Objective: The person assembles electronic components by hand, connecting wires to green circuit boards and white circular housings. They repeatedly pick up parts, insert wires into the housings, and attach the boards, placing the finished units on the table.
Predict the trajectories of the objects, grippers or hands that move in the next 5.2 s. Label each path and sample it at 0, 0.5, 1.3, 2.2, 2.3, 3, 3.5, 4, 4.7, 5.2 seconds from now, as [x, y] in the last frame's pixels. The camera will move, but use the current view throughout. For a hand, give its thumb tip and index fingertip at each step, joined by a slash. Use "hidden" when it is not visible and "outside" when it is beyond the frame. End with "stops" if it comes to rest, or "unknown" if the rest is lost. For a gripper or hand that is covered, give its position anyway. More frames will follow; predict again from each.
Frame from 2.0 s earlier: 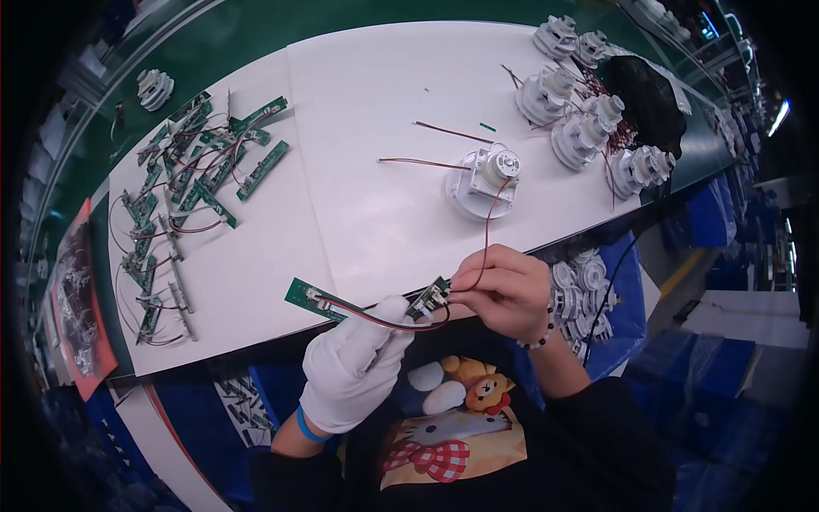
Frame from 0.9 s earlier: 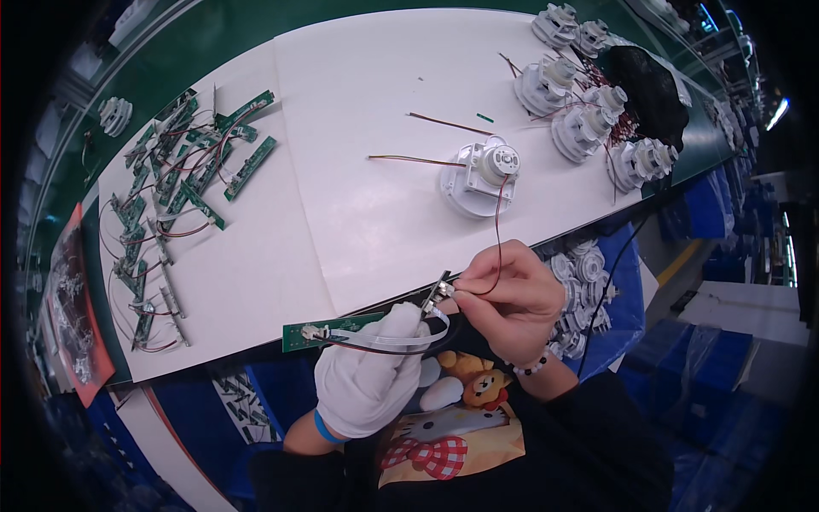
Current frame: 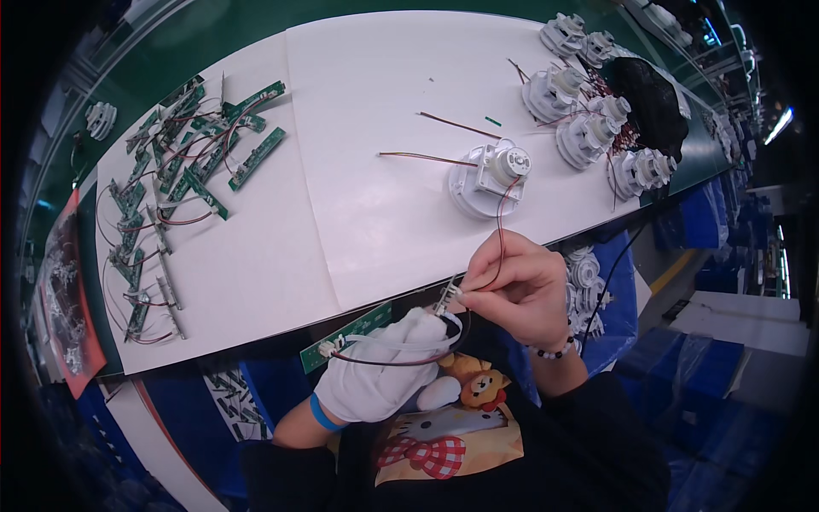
wired pair of green circuit boards: [390, 326] [392, 331] [395, 343] [331, 168] [335, 164] [342, 234] [377, 282] [385, 277] [393, 287] [405, 285]
left hand: [429, 356]/[440, 329] [429, 360]/[443, 336] [422, 374]/[442, 349] [327, 185]/[333, 179] [327, 184]/[332, 179] [338, 247]/[342, 237] [393, 299]/[392, 283] [406, 299]/[403, 286] [418, 318]/[425, 303] [419, 307]/[426, 303]
right hand: [458, 297]/[462, 291] [464, 309]/[476, 307] [461, 331]/[453, 307] [530, 180]/[520, 123] [542, 174]/[541, 140] [421, 274]/[398, 271] [450, 285]/[452, 274] [446, 284]/[454, 272] [452, 298]/[451, 267] [458, 297]/[445, 269]

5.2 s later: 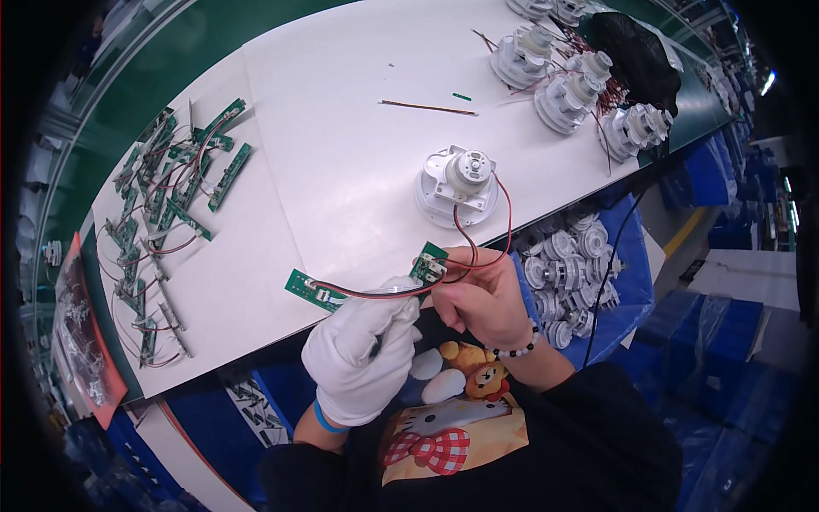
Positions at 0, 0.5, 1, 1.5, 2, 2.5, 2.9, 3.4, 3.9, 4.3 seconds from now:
white round motor housing with wires: [457, 187] [457, 187] [421, 195] outside [249, 36] stops
wired pair of green circuit boards: [374, 284] [376, 246] [358, 123] [327, 41] [289, 2] stops
white round motor housing with wires: [522, 58] [522, 58] [522, 58] [522, 58] [522, 58] [512, 62] [508, 59] [410, 176] [424, 166] [424, 166]
wired pair of green circuit boards: [186, 216] [186, 216] [186, 216] [186, 216] [186, 216] [186, 216] [186, 216] [186, 216] [191, 234] [255, 246]
left hand: [396, 304]/[402, 300] [378, 268]/[383, 258] [465, 209]/[485, 150] outside outside [274, 402]/[242, 350] [327, 386]/[310, 358] [303, 323]/[303, 313] [236, 242]/[231, 237] [264, 228]/[252, 200]
right hand: [437, 289]/[421, 261] [444, 272]/[423, 254] [485, 204]/[470, 194] [489, 232]/[478, 220] [552, 191]/[546, 175] [506, 77]/[506, 14] [501, 58]/[514, 7] [424, 194]/[375, 111] [474, 232]/[477, 151] [473, 236]/[472, 190]

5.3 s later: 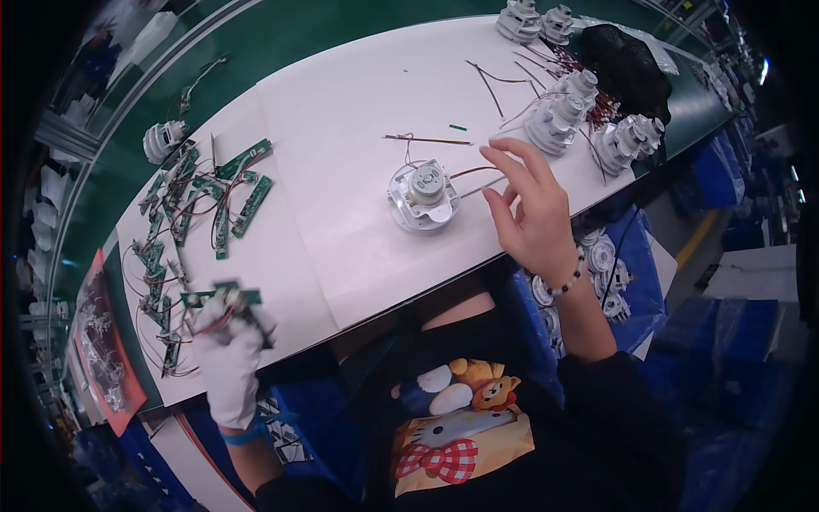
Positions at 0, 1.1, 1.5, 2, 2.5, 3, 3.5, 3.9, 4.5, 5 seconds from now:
wired pair of green circuit boards: [228, 311] [383, 284] [383, 286] [385, 286] [387, 289] [367, 292] [368, 289] [373, 286] [390, 288] [391, 290]
left hand: [257, 317]/[247, 312] [404, 313]/[402, 293] [409, 314]/[405, 293] [411, 317]/[404, 296] [409, 325]/[405, 302] [384, 326]/[379, 306] [386, 318]/[381, 299] [392, 315]/[387, 298] [417, 327]/[415, 297] [416, 329]/[417, 303]
right hand: [495, 189]/[487, 169] [445, 292]/[448, 285] [448, 291]/[452, 284] [445, 295]/[442, 279] [441, 295]/[423, 275] [472, 268]/[464, 245] [514, 222]/[523, 216] [511, 245]/[509, 237] [458, 271]/[458, 267] [448, 275]/[460, 272]

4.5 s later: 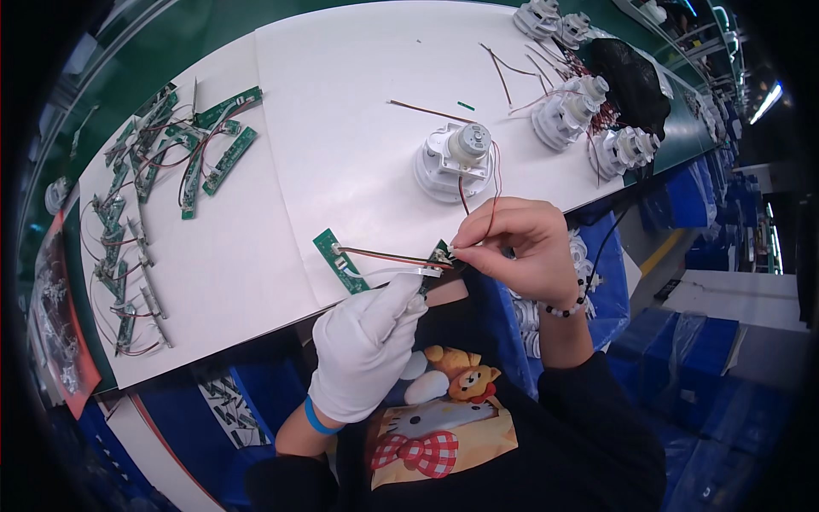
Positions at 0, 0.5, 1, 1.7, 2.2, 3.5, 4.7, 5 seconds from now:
white round motor housing with wires: [454, 161] [454, 161] [454, 161] [454, 161] [454, 161] [454, 161] [471, 127] outside
wired pair of green circuit boards: [386, 264] [388, 266] [392, 285] [405, 286] [403, 286] [403, 295] [371, 214] outside
left hand: [409, 309]/[413, 276] [408, 311]/[416, 282] [423, 320]/[429, 297] [425, 321]/[438, 301] [423, 317]/[432, 299] [430, 340]/[436, 296] [483, 128]/[467, 101] outside
right hand: [461, 251]/[462, 248] [449, 256]/[463, 254] [452, 262]/[462, 255] [466, 271]/[486, 266] [473, 265]/[486, 260] [462, 266]/[469, 252] [487, 195]/[488, 208] [473, 209]/[482, 214]

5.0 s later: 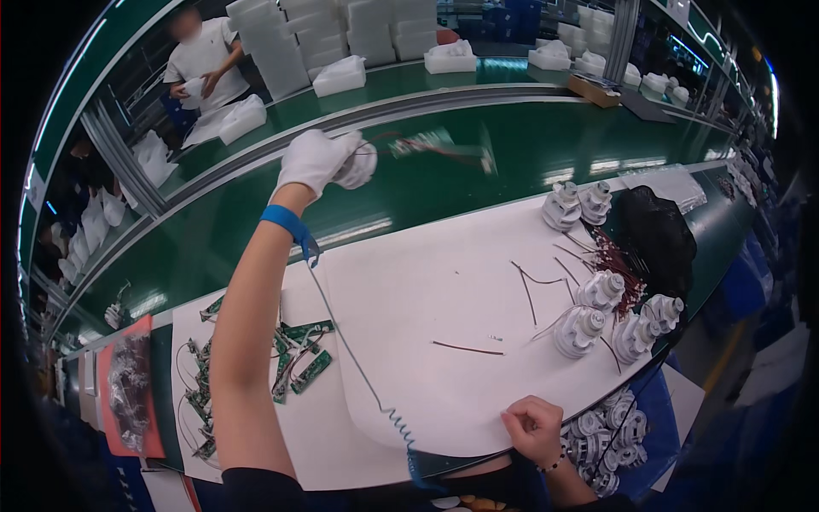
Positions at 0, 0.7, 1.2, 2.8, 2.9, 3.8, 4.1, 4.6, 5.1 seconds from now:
white round motor housing with wires: [352, 163] [153, 266] stops
white round motor housing with wires: [578, 332] [578, 332] [578, 329] [539, 389] [539, 389] [533, 397] stops
wired pair of green circuit boards: [311, 371] [311, 371] [311, 371] [447, 402] [449, 403] [459, 428] [440, 404] [428, 417] [433, 416]
left hand: [362, 142]/[345, 164] [331, 189]/[318, 149] [285, 486]/[275, 461] [420, 424]/[415, 403] [422, 425]/[417, 405] [447, 449]/[463, 440] [441, 428]/[449, 411] [445, 434]/[443, 422] [443, 428]/[435, 419]
right hand: [504, 414]/[511, 417] [575, 380]/[583, 367] [594, 353]/[583, 343] [499, 440]/[492, 439] [498, 440]/[491, 438] [492, 437]/[486, 431] [493, 440]/[488, 436] [484, 434]/[483, 427] [485, 429]/[484, 424]

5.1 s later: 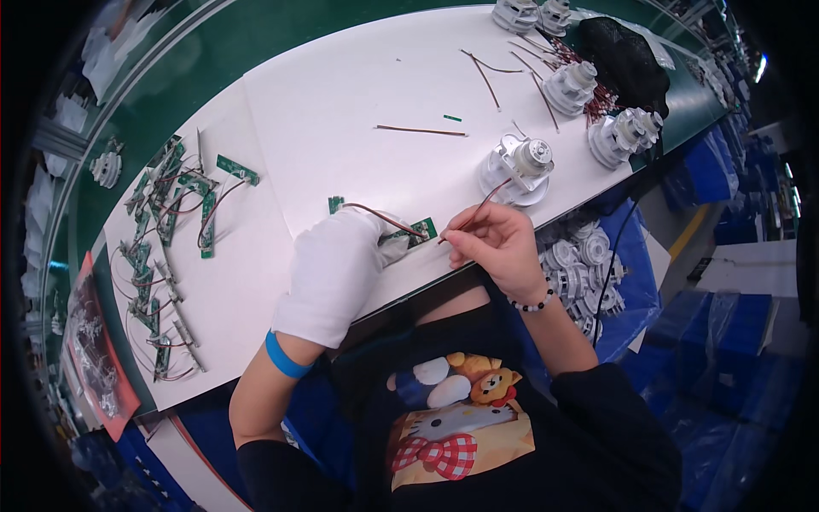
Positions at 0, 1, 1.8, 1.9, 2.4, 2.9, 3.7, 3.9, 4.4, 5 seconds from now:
wired pair of green circuit boards: [381, 227] [401, 259] [399, 261] [399, 263] [401, 254] [406, 237] [393, 252] [386, 251] [371, 259] [369, 272]
left hand: [397, 243]/[385, 234] [403, 250]/[410, 265] [401, 254]/[403, 266] [400, 255]/[402, 267] [411, 253]/[421, 250] [427, 251]/[433, 220] [422, 268]/[424, 244] [405, 268]/[409, 232] [385, 276]/[389, 256] [388, 286]/[391, 266]
right hand: [451, 236]/[449, 230] [450, 257]/[456, 256] [448, 256]/[454, 252] [448, 258]/[454, 253] [451, 251]/[458, 245] [467, 219]/[465, 218] [489, 226]/[484, 224] [507, 149]/[503, 119] [448, 221]/[456, 196] [488, 172]/[489, 164]

